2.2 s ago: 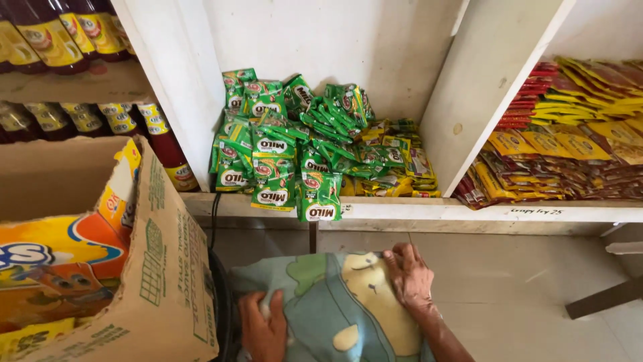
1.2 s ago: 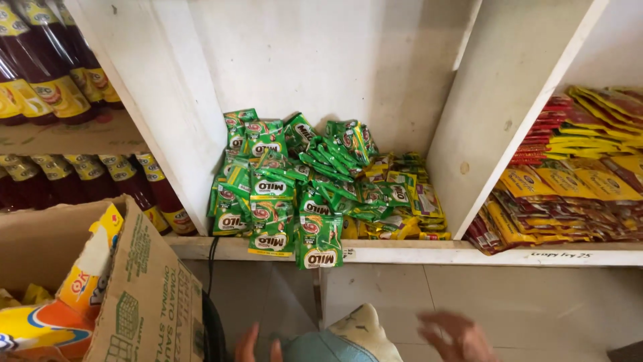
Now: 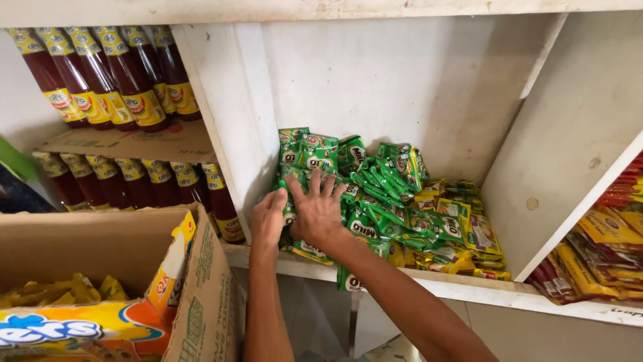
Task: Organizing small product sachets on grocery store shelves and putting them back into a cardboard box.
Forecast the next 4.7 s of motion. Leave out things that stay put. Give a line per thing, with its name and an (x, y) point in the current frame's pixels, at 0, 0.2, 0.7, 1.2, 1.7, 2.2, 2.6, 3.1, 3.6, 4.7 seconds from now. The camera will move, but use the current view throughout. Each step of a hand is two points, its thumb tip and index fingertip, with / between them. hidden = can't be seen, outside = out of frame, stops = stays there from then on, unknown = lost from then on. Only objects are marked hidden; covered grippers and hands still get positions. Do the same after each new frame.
large bunch of green Milo sachets: (309, 186) (310, 185) (320, 175) (333, 163) (338, 162) (350, 131) (346, 138) (348, 155) (513, 222) (510, 353)
left hand: (280, 192)/(284, 193) (256, 212)/(262, 208) (294, 196)/(271, 193) (314, 185)/(288, 172) (307, 191)/(287, 181) (302, 154)/(279, 144) (296, 153)/(276, 138) (301, 164)/(265, 141) (452, 248)/(389, 192) outside
right hand: (289, 229)/(290, 173) (306, 211)/(300, 172) (341, 162)/(353, 135) (345, 159)/(364, 131) (365, 151)/(378, 125) (391, 120)/(410, 91) (381, 135)/(402, 99) (388, 186)/(430, 129) (612, 326)/outside outside

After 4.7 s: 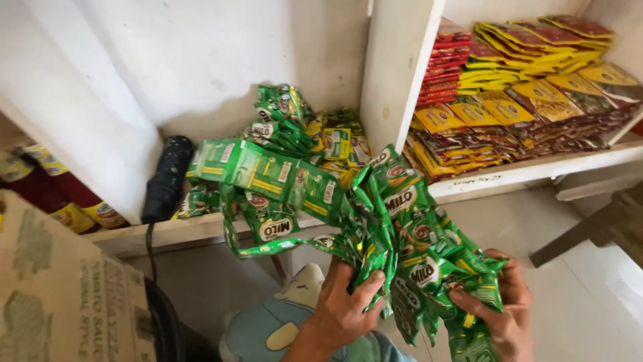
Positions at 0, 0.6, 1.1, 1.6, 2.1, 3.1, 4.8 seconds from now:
large bunch of green Milo sachets: (407, 251) (379, 284) (369, 297) stops
long strip of green Milo sachets: (271, 179) (267, 188) (265, 205) (259, 205) (353, 206) hidden hidden
folded dark blue umbrella: (168, 179) (168, 179) (168, 179) (166, 176) (161, 151) (404, 192) outside
left hand: (381, 295)/(379, 272) (370, 302)/(374, 293) (333, 315)/(351, 305) (177, 191)/(158, 180) (175, 169)/(153, 166) (316, 223)/(293, 187) (279, 220)/(262, 192)
right hand: (457, 292)/(484, 254) (383, 267)/(407, 206) (242, 243)/(218, 199) (254, 212)/(249, 193) (357, 230)/(359, 198) (388, 268)/(395, 235) unknown

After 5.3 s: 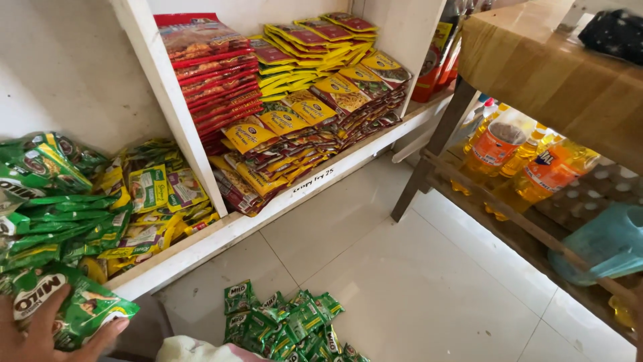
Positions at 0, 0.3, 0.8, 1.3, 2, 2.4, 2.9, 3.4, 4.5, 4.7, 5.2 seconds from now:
stack of green Milo sachets: (48, 191) (48, 191) (48, 191) (38, 214) outside (58, 184) (41, 177) (103, 209) hidden hidden hidden
small bunch of green Milo sachets: (62, 304) (62, 304) (62, 304) (62, 304) (62, 304) (62, 304) (62, 304) (62, 304) (62, 304) (62, 304) (40, 318)
left hand: (118, 321)/(74, 293) (123, 337)/(62, 306) (86, 349)/(26, 322) (8, 299)/outside (35, 291)/outside (34, 278)/outside outside outside outside/(52, 358) outside outside

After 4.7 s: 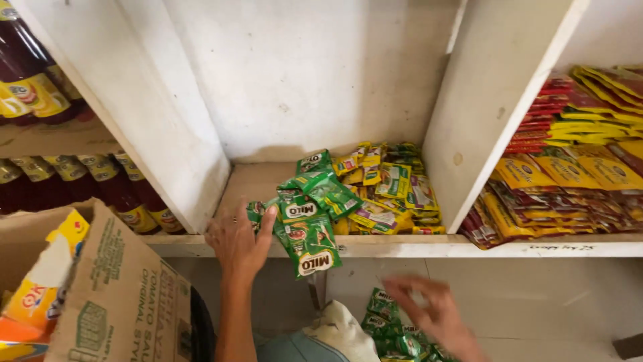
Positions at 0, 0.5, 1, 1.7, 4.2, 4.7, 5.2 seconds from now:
small bunch of green Milo sachets: (303, 213) (300, 216) (285, 193) (293, 208) hidden hidden hidden
strip of green Milo sachets: hidden hidden hidden hidden (407, 310) (396, 292) (400, 311)
left hand: (270, 213)/(242, 198) (266, 209)/(266, 196) (244, 162)/(247, 158) (274, 192)/(258, 184) (387, 283)/(386, 285) (377, 311)/(380, 282) (379, 299)/(379, 293)
right hand: (395, 295)/(390, 283) (306, 199)/(302, 173) (280, 164)/(286, 145) (292, 181)/(314, 159) outside/(449, 328) (419, 302)/(418, 305) (423, 308)/(420, 304)

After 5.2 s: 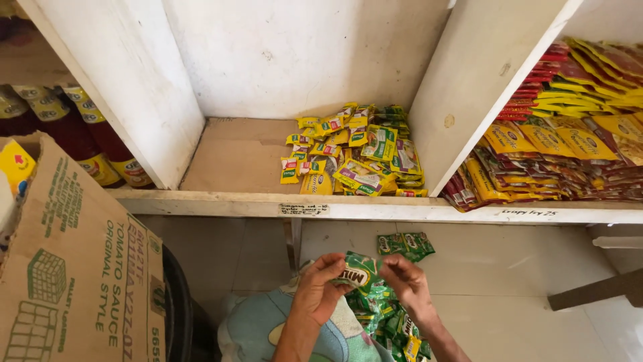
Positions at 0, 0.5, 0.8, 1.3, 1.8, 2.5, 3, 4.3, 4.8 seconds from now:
strip of green Milo sachets: (359, 274) (378, 293) (379, 291) (377, 272) (385, 283) (382, 269) (376, 264) (376, 258) (373, 264)
left hand: (339, 262)/(340, 257) (356, 306)/(359, 270) (360, 308)/(362, 270) (366, 281)/(369, 261) (377, 259)/(378, 258) (374, 253)/(377, 248) (365, 257)/(365, 258) (362, 255)/(363, 252) (359, 255)/(357, 256)
right hand: (380, 271)/(378, 267) (393, 270)/(392, 255) (396, 253)/(395, 242) (397, 252)/(391, 240) (410, 277)/(393, 253) (409, 266)/(407, 258) (400, 262)/(400, 254) (390, 259)/(395, 246) (383, 264)/(397, 238)

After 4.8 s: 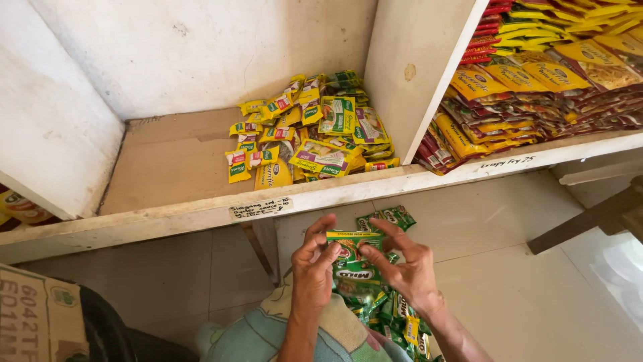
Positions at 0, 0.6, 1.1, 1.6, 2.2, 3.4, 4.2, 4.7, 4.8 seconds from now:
strip of green Milo sachets: (354, 254) (356, 257) (352, 251) (352, 251) (353, 252) (353, 247) (344, 253) (313, 234) (308, 235)
left hand: (337, 247)/(335, 248) (339, 240)/(346, 249) (345, 250)/(349, 243) (345, 254)/(349, 245) (348, 253)/(347, 243) (335, 249)/(337, 245) (351, 251)/(348, 243) (310, 230)/(308, 218) (305, 226)/(301, 214)
right hand: (365, 252)/(374, 220) (363, 255)/(363, 234) (366, 256)/(368, 229) (369, 258)/(371, 239) (368, 252)/(370, 236) (370, 247)/(372, 228) (369, 238)/(368, 232) (327, 303)/(321, 291) (317, 298)/(305, 277)

